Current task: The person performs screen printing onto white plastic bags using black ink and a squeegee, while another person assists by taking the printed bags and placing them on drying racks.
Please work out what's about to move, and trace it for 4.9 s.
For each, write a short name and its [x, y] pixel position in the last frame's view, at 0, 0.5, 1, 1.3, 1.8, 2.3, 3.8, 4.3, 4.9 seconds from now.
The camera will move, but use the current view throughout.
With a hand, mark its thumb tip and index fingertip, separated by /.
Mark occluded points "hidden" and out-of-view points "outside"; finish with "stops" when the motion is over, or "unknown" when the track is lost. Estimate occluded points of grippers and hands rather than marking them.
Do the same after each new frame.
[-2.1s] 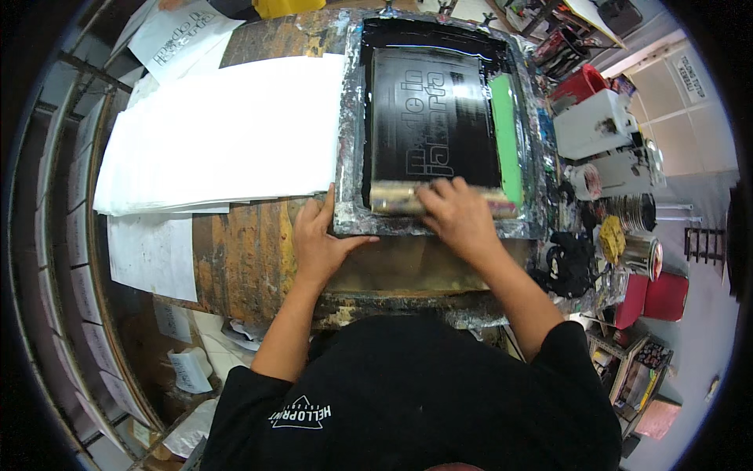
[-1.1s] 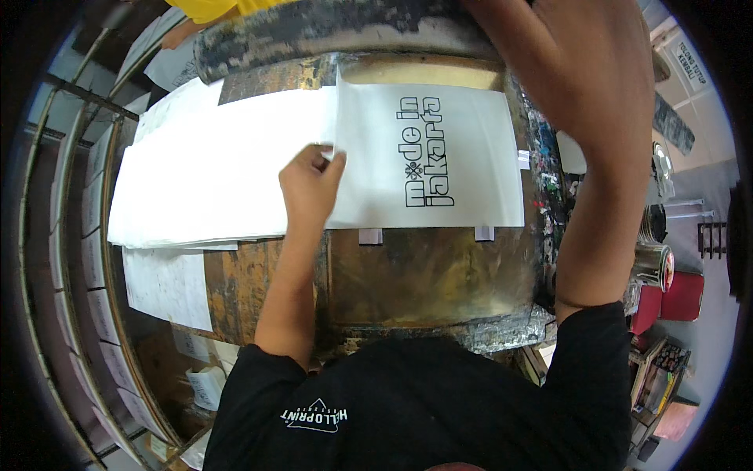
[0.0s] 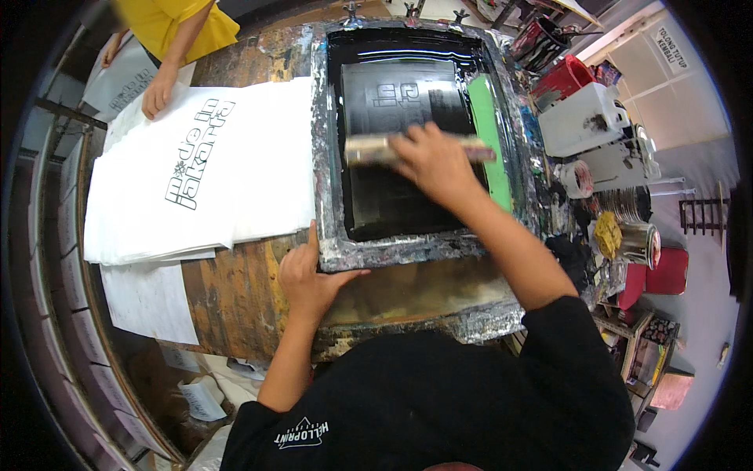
wooden squeegee: [420, 150] [441, 200] [530, 66] [527, 42] [520, 7] [522, 11] [428, 209] [494, 126] hidden
ink-stained screen printing frame: [414, 141] [425, 142] [483, 100] outside [479, 45] [494, 44] [417, 143] [451, 126] [436, 42]
white plastic bag: [478, 191] [478, 191] [478, 191] [446, 140] [202, 180] [70, 200] [70, 200] [70, 200] hidden
white plastic bag: hidden hidden hidden hidden [413, 154] [413, 154] [413, 154] [413, 154] [382, 134]
left hand: [362, 272]/[311, 220] [365, 267]/[307, 214] [379, 233]/[321, 184] [370, 163]/[328, 134] [234, 182]/[212, 160] [451, 201]/[455, 172] [363, 266]/[311, 210] [323, 198]/[274, 147] [276, 158]/[257, 140]
right hand: [396, 165]/[395, 142] [410, 206]/[415, 181] [451, 45]/[491, 13] outside outside outside [404, 222]/[403, 196] [435, 137]/[464, 112] outside/[488, 16]

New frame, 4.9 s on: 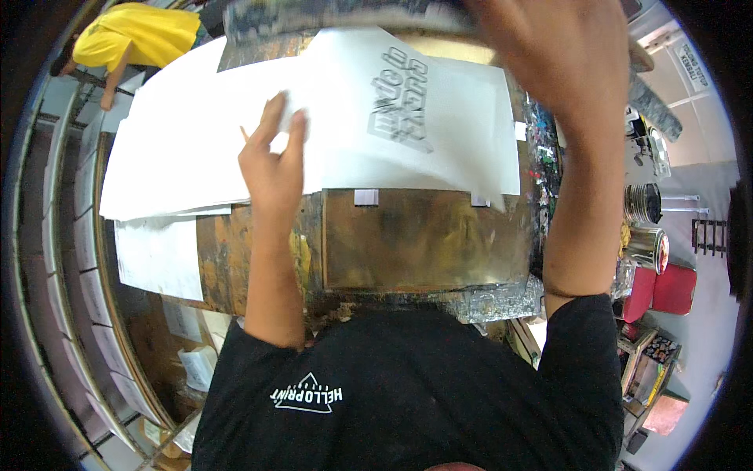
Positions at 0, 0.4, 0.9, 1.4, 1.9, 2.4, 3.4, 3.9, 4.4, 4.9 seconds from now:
wooden squeegee: hidden hidden hidden outside outside outside outside [498, 4] [493, 8] [491, 8]
ink-stained screen printing frame: [441, 14] [469, 7] outside [462, 9] [455, 15] [437, 14] [435, 21] [433, 25] stops
white plastic bag: [400, 106] [234, 170] [51, 215] stops
bunch of white plastic bags: hidden hidden hidden hidden hidden [200, 150] [217, 142] stops
left hand: [299, 119]/[283, 103] [327, 164]/[308, 127] [468, 187]/[470, 157] [479, 181]/[474, 142] [315, 200]/[302, 175] [207, 134]/[198, 125] [183, 125]/[162, 122] [176, 128]/[169, 127] [174, 133]/[171, 131] [181, 128]/[173, 125]
right hand: outside outside outside outside outside outside outside outside [486, 1]/outside [491, 2]/outside

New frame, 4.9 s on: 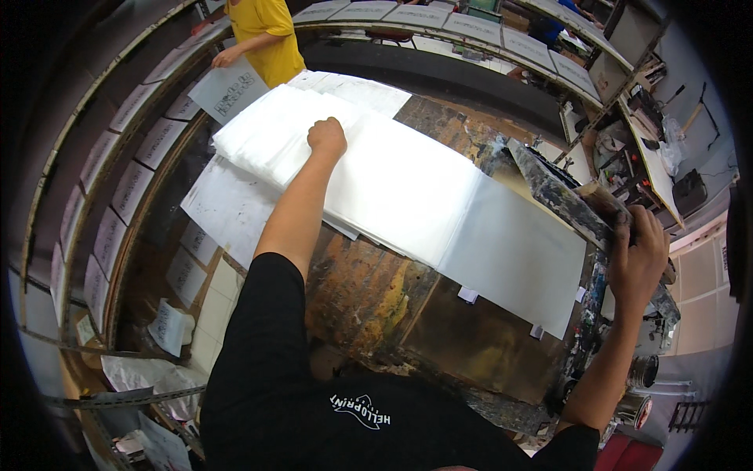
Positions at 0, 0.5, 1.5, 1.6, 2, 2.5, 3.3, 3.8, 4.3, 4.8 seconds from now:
ink-stained screen printing frame: [585, 212] [586, 216] [583, 218] [583, 217] [584, 216] [595, 227] [631, 229] [632, 222] [611, 227] [607, 225]
bunch of white plastic bags: [353, 174] [352, 171] [351, 169] [351, 170] [348, 170] [358, 165] [370, 73] [501, 244] [511, 253] [505, 249]
left hand: [335, 137]/[328, 128] [330, 138]/[329, 133] [332, 131]/[327, 122] [335, 133]/[331, 124] [325, 133]/[319, 123] [324, 131]/[315, 117] [417, 20]/[387, 8] [454, 196]/[442, 180] [471, 202]/[465, 191] [466, 203]/[455, 189]
right hand: [622, 217]/[633, 209] [621, 219]/[631, 212] [616, 224]/[629, 217] [615, 225]/[628, 218] [615, 223]/[629, 216] [611, 218]/[625, 210] [630, 168]/[624, 191] [630, 165]/[630, 202] [632, 168]/[633, 201] [628, 176]/[631, 207]

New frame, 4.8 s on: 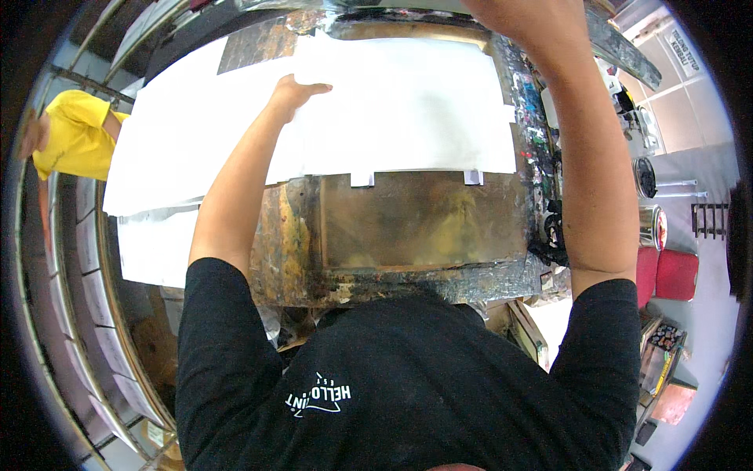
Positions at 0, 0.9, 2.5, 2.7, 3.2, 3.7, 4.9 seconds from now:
ink-stained screen printing frame: [435, 4] outside outside [444, 0] [449, 7] outside [437, 91]
bunch of white plastic bags: [402, 108] [424, 118] [420, 111] [415, 108] [415, 108] [415, 108] hidden
left hand: [327, 91]/[313, 85] [422, 79]/[405, 45] [503, 174]/[523, 148] [442, 153]/[445, 136] [333, 175]/[334, 157] [385, 130]/[380, 111] [369, 186]/[323, 133]
right hand: outside outside outside outside outside outside [415, 143]/[424, 110]

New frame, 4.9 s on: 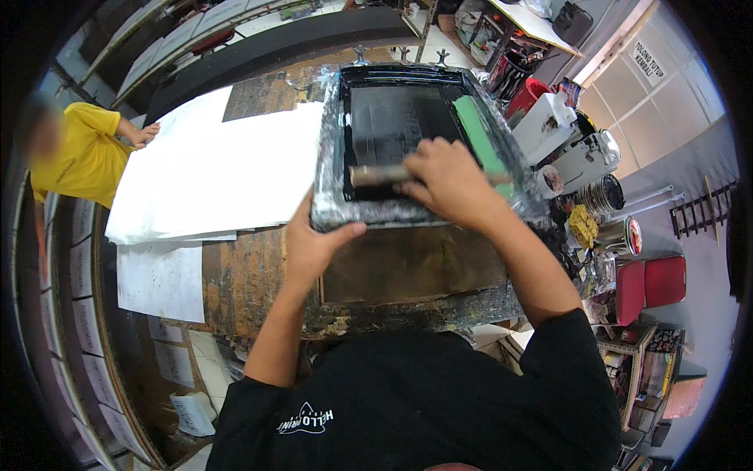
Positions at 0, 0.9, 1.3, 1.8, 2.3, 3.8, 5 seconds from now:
wooden squeegee: [431, 177] [408, 137] [400, 84] [424, 207] [444, 55] hidden [406, 139]
ink-stained screen printing frame: [418, 141] [404, 155] [406, 155] [418, 151] [431, 83] [433, 57] [405, 155]
left hand: [363, 225]/[322, 180] [363, 264]/[322, 216] [360, 264]/[317, 218] [356, 241]/[317, 204] [376, 215]/[331, 171] [434, 209]/[430, 183] [363, 265]/[320, 218]
right hand: [401, 187]/[407, 158] [393, 148]/[388, 131] [377, 89]/[382, 79] [400, 217]/[408, 197] [397, 43]/[427, 52] [351, 6]/[432, 36] [388, 151]/[389, 135]

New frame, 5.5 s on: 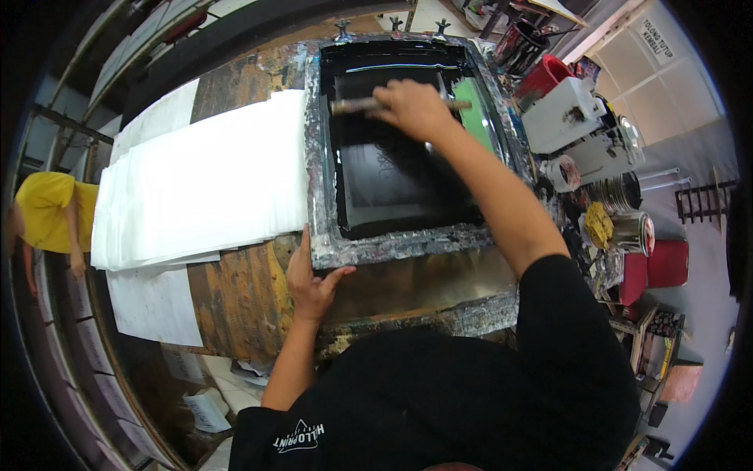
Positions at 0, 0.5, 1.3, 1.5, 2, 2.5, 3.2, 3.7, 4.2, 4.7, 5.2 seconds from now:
wooden squeegee: [400, 105] [466, 97] [463, 14] hidden hidden hidden hidden [421, 232] [394, 73] [422, 189] [465, 71]
ink-stained screen printing frame: [406, 147] [450, 127] [450, 65] [445, 54] [454, 44] [461, 47] [415, 50] [412, 145] [407, 143] [414, 143] [434, 107]
white plastic bag: [401, 164] [401, 164] [311, 164] [253, 180] [253, 180] [253, 180] [253, 180] hidden hidden hidden hidden
white plastic bag: hidden hidden [476, 177] [476, 177] [415, 158] [409, 161] [392, 182] stops
left hand: [354, 268]/[303, 226] [322, 195]/[270, 150] [229, 201]/[204, 184] [341, 196]/[327, 161] [439, 195]/[435, 168] [436, 199]/[434, 172] [426, 183]/[399, 148] [358, 267]/[312, 221] [357, 275]/[308, 225] [351, 261]/[309, 222] [329, 203]/[287, 176]
right hand: [373, 116]/[384, 101] [400, 108]/[437, 85] outside/[443, 15] outside/[440, 10] outside/[451, 16] outside/[446, 11] outside [400, 248]/[397, 224] [364, 80]/[374, 68] [388, 193]/[403, 173] [393, 81]/[438, 50]

